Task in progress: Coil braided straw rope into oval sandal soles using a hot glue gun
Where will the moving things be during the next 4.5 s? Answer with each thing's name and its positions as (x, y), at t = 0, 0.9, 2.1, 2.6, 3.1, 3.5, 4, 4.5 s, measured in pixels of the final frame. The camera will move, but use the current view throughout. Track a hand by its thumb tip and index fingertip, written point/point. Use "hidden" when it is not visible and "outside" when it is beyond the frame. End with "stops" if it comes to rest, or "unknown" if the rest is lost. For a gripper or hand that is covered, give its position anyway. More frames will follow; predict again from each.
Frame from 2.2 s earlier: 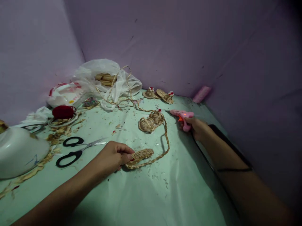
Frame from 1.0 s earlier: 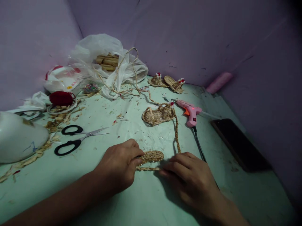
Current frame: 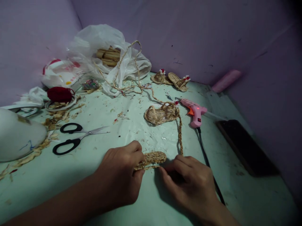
oval sole of coiled straw rope: (149, 160) (152, 158) (154, 156) (153, 155) (149, 160) stops
left hand: (139, 169)/(143, 168) (145, 165)/(143, 169) (143, 161)/(144, 167) (143, 160)/(144, 168) (144, 163)/(142, 165) (143, 163)/(145, 156) (147, 155)/(145, 143) unknown
right hand: (164, 166)/(168, 178) (163, 163)/(166, 177) (171, 158)/(169, 161) (169, 158)/(164, 159) (156, 164)/(151, 160) (154, 165)/(152, 161) (155, 161)/(148, 157) (153, 161)/(145, 157)

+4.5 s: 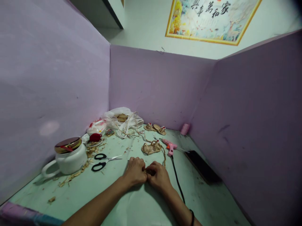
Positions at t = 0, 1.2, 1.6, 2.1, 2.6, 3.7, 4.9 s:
right hand: (149, 174)/(144, 173) (162, 157)/(163, 158) (159, 157)/(156, 165) (156, 161)/(154, 165) stops

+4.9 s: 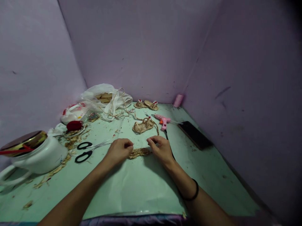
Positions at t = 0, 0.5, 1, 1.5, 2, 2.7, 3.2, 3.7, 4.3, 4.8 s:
left hand: (132, 148)/(133, 149) (129, 147)/(131, 147) (132, 150)/(132, 147) (133, 158)/(136, 151) (134, 157)/(137, 156) (134, 155)/(138, 153) stops
right hand: (148, 139)/(146, 144) (146, 140)/(145, 145) (153, 135)/(151, 138) (141, 158)/(139, 147) (142, 154)/(139, 149) (142, 151)/(138, 149) (141, 152)/(138, 151) stops

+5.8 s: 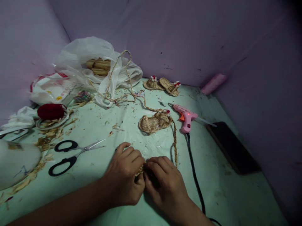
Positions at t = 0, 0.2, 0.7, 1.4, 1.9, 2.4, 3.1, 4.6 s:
oval sole of coiled straw rope: (141, 170) (141, 170) (141, 169) (141, 169) (141, 169) (141, 169) (141, 168) (142, 188)
left hand: (139, 173)/(144, 171) (139, 173)/(143, 171) (139, 173)/(143, 171) (139, 172)/(144, 171) (140, 171)/(144, 172) (140, 170)/(144, 172) (138, 169)/(143, 167) (133, 185)/(137, 178)
right hand: (149, 174)/(143, 171) (149, 174)/(143, 170) (149, 174)/(143, 170) (149, 173)/(142, 170) (149, 172)/(142, 170) (148, 172)/(142, 170) (149, 173)/(145, 168) (178, 169)/(182, 163)

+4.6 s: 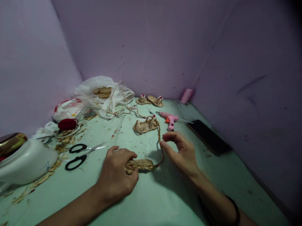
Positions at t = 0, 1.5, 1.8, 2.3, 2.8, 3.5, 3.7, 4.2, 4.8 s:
pink hot glue gun: (170, 119) (176, 116) (172, 133) (166, 142) (166, 142) (166, 141) (165, 141) (165, 141) (163, 143)
oval sole of coiled straw rope: (139, 166) (128, 151) (128, 151) (128, 149) (128, 149) (130, 150) (130, 151) (131, 152) (132, 153)
left hand: (132, 164)/(135, 159) (122, 154)/(127, 151) (123, 153)/(126, 149) (123, 151)/(126, 147) (124, 151)/(126, 147) (123, 152)/(128, 148) (124, 152)/(128, 148) (124, 152)/(130, 148) (126, 153)/(132, 150)
right hand: (160, 143)/(162, 140) (172, 114)/(171, 113) (173, 144)/(168, 143) (169, 151)/(167, 156) (168, 151)/(167, 156) (168, 150)/(168, 155) (168, 150)/(169, 156) (167, 151)/(170, 156) (166, 152)/(170, 157)

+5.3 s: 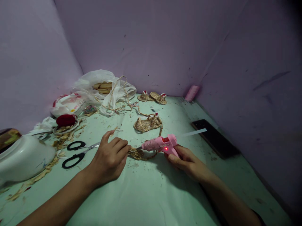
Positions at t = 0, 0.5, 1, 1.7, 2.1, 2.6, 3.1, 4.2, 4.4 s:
pink hot glue gun: (164, 144) (186, 126) (176, 116) stops
oval sole of coiled straw rope: (133, 153) (132, 158) (132, 158) (133, 159) (135, 160) (138, 164) (135, 157) stops
left hand: (126, 152)/(132, 149) (125, 159)/(131, 156) (125, 160)/(130, 156) (125, 158)/(132, 156) (126, 157)/(134, 157) (128, 158)/(141, 160) (133, 154)/(127, 161) (133, 156)/(128, 162) (133, 159)/(129, 164)
right hand: (166, 155)/(172, 160) (183, 130)/(181, 134) (174, 117)/(174, 115) (151, 156)/(148, 159) (153, 151)/(146, 155) (146, 161)/(149, 160) (144, 163)/(147, 165) (142, 151)/(140, 156) (142, 153)/(140, 159)

